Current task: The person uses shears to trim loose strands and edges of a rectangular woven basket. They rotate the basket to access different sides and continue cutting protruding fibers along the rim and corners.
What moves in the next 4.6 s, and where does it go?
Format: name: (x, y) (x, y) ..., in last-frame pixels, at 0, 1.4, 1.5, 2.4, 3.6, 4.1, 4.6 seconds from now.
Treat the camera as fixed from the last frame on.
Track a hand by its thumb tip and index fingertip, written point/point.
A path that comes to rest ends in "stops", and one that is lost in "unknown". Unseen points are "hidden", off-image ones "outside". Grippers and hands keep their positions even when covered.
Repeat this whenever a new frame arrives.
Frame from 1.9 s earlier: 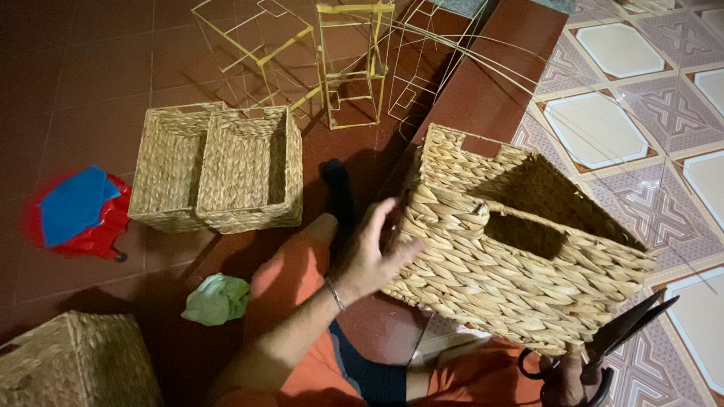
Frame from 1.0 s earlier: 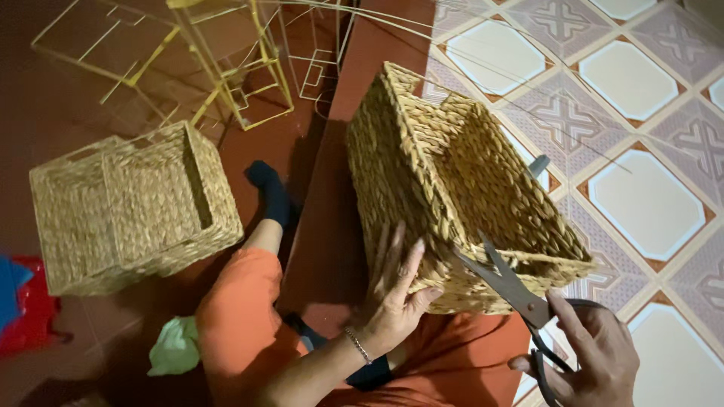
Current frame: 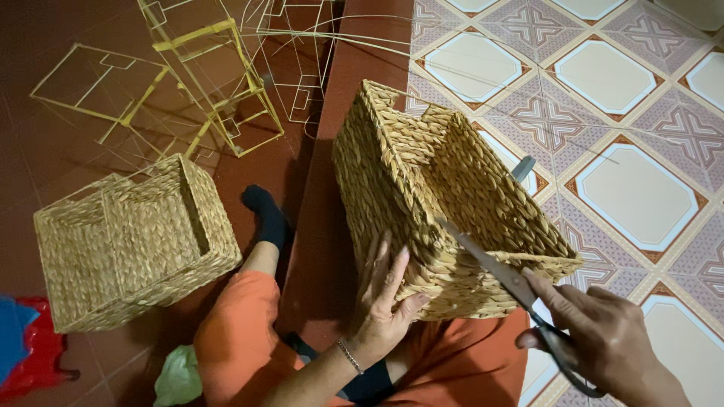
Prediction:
large rectangular woven basket: (446, 206) (368, 195) (364, 186) (349, 180) stops
black-handled shears: (523, 294) (443, 253) (423, 257) (390, 311) (359, 309) (353, 309) (363, 324)
left hand: (425, 295)/(403, 247) (273, 258)/(276, 247) (275, 258)/(277, 248) (304, 272)/(304, 271) (292, 276)/(296, 279) (291, 276)/(294, 279) (275, 286)/(273, 284)
right hand: (523, 339)/(526, 267) (431, 269)/(449, 245) (412, 275)/(426, 251) (406, 323)/(395, 313) (371, 305)/(359, 318) (357, 309)/(354, 324) (373, 339)/(359, 319)

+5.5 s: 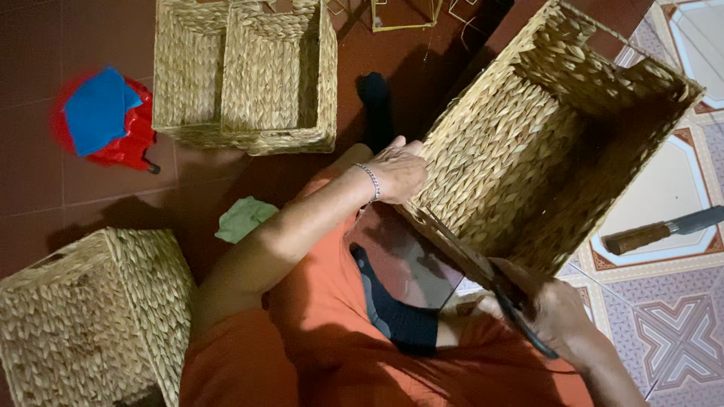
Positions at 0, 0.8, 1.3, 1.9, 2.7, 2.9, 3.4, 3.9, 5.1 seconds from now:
large rectangular woven basket: (549, 138) (548, 156) (551, 167) (548, 165) (544, 178) (544, 178) (539, 164) (615, 141) (696, 162)
black-handled shears: (492, 285) (494, 308) (502, 332) (491, 329) (632, 324) (637, 311) (597, 295) (553, 288) (539, 392)
left hand: (412, 190)/(405, 190) (402, 206)/(397, 207) (415, 231)/(413, 232) (414, 239)/(415, 238) (388, 156)/(399, 134) (402, 195)/(399, 161) (405, 206)/(407, 193) (493, 175)/(506, 141) (559, 263)/(572, 254)
right hand: (479, 302)/(490, 258) (501, 331)/(503, 288) (520, 358)/(515, 332) (518, 361)/(547, 372) (632, 335)/(619, 315) (607, 325)/(620, 309) (567, 294)/(580, 288) (527, 282)/(543, 279) outside/(506, 370)

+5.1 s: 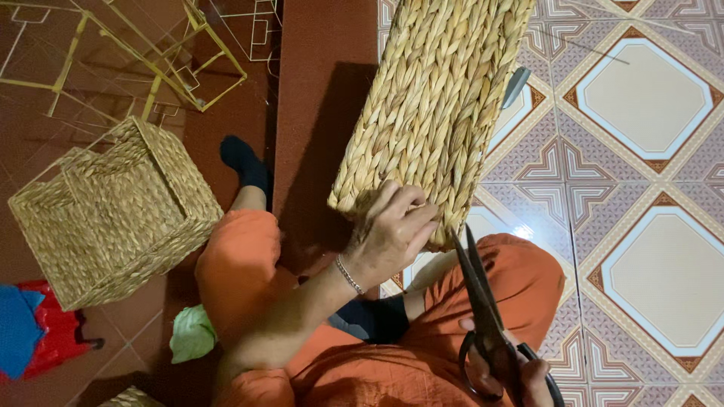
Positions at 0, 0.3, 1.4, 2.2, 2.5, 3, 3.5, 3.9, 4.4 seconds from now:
large rectangular woven basket: (436, 107) (438, 112) (420, 117) (425, 115) stops
black-handled shears: (492, 328) (491, 332) (458, 325) (432, 313) (430, 320) (486, 321) (490, 330) (488, 331) (511, 322)
left hand: (430, 224)/(432, 212) (388, 204)/(392, 193) (393, 222)/(390, 222) (394, 224)/(390, 224) (379, 225)/(379, 227) (427, 226)/(426, 210) (427, 216)/(421, 215) (418, 238)/(408, 241) (411, 250)/(413, 254)
right hand: (545, 367)/(467, 325) (547, 343)/(466, 324) (513, 343)/(436, 318) (471, 321)/(412, 310) (480, 328)/(418, 309) (530, 356)/(461, 305) (529, 354)/(466, 316) (526, 360)/(468, 318) (548, 348)/(484, 304)

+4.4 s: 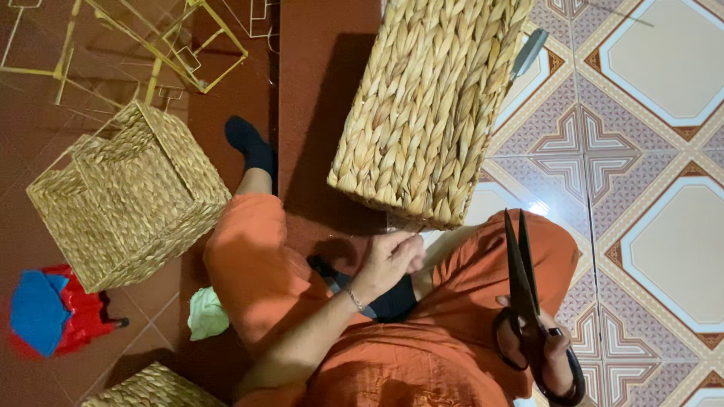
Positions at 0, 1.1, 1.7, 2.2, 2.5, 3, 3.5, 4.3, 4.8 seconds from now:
large rectangular woven basket: (428, 99) (428, 99) (428, 99) (428, 99) (475, 76) (433, 60) (336, 100) (338, 104) (411, 46)
black-handled shears: (527, 314) (540, 312) (539, 315) (572, 287) (566, 199) (513, 115) (478, 103) (443, 128) (503, 129)
wooden-handled knife: (521, 66) (521, 66) (521, 66) (521, 66) (521, 66) (521, 66) (534, 34) (675, 136) (675, 136)
roll of yellowish tape: hidden hidden hidden hidden hidden hidden (401, 82) (409, 88) (517, 73)
left hand: (422, 241)/(425, 244) (439, 239)/(442, 242) (434, 234)/(432, 238) (419, 239)/(415, 238) (371, 141)/(336, 101) (330, 161)/(329, 136) (267, 208)/(256, 193) (270, 218)/(241, 203) (366, 189)/(322, 146)
right hand: (566, 341)/(499, 295) (551, 336)/(534, 302) (544, 337)/(531, 301) (570, 306)/(559, 268) (541, 219)/(558, 195) (494, 120)/(518, 113) (467, 114)/(488, 103) (448, 130)/(451, 120) (503, 120)/(496, 126)

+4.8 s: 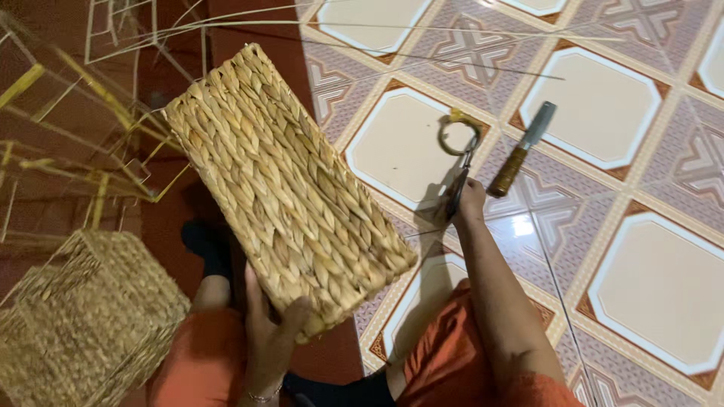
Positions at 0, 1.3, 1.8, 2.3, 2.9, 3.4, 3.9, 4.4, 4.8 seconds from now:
large rectangular woven basket: (288, 192) (307, 195) (316, 207) (313, 213) (312, 208) (306, 212) (306, 209) (297, 208) (297, 205)
black-handled shears: (459, 183) (470, 244) (472, 247) (459, 256) (457, 251) (452, 248) (448, 245) stops
roll of yellowish tape: (458, 133) (558, 164) stops
left hand: (306, 297)/(261, 254) (297, 249)/(262, 222) (306, 257)/(274, 229) (381, 193)/(382, 178) (389, 177)/(379, 200) (381, 191)/(378, 197) (380, 191)/(380, 196) (355, 197)/(367, 201) (364, 197)/(374, 199)
right hand: (458, 176)/(453, 182) (466, 252)/(465, 259) (465, 255)/(463, 257) (454, 267)/(453, 248) (453, 263)/(450, 248) (449, 261)/(444, 247) (446, 259)/(443, 241) stops

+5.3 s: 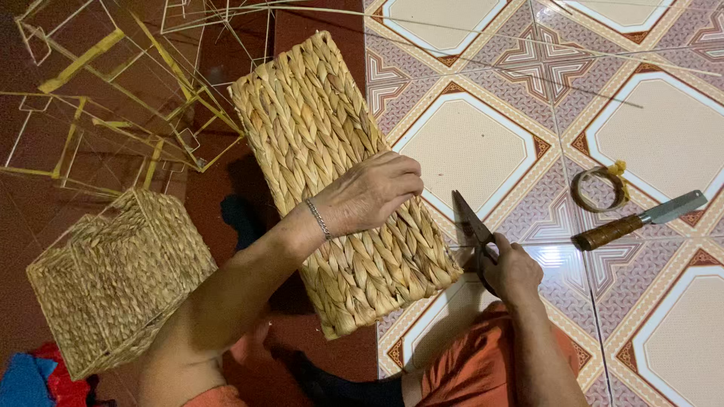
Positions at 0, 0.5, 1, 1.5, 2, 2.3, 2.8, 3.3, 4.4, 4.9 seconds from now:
large rectangular woven basket: (343, 185) (347, 187) (347, 185) (345, 183) (355, 184) (356, 185) (357, 187) stops
black-handled shears: (484, 240) (482, 244) (487, 278) stops
left hand: (411, 193)/(417, 191) (397, 187)/(414, 192) (365, 211)/(372, 205) (316, 222)/(302, 187) (321, 223)/(311, 188) (321, 223)/(314, 190) (320, 225)/(313, 191) (323, 223)/(316, 191) (324, 220)/(317, 189) (302, 213)/(304, 177)
right hand: (482, 256)/(496, 237) (464, 223)/(462, 214) (424, 199)/(421, 198) (421, 196)/(423, 194) (427, 181)/(429, 187) (430, 188)/(436, 194) (431, 192)/(435, 188) (434, 188)/(431, 196) (433, 177)/(434, 188) (426, 184)/(432, 191)

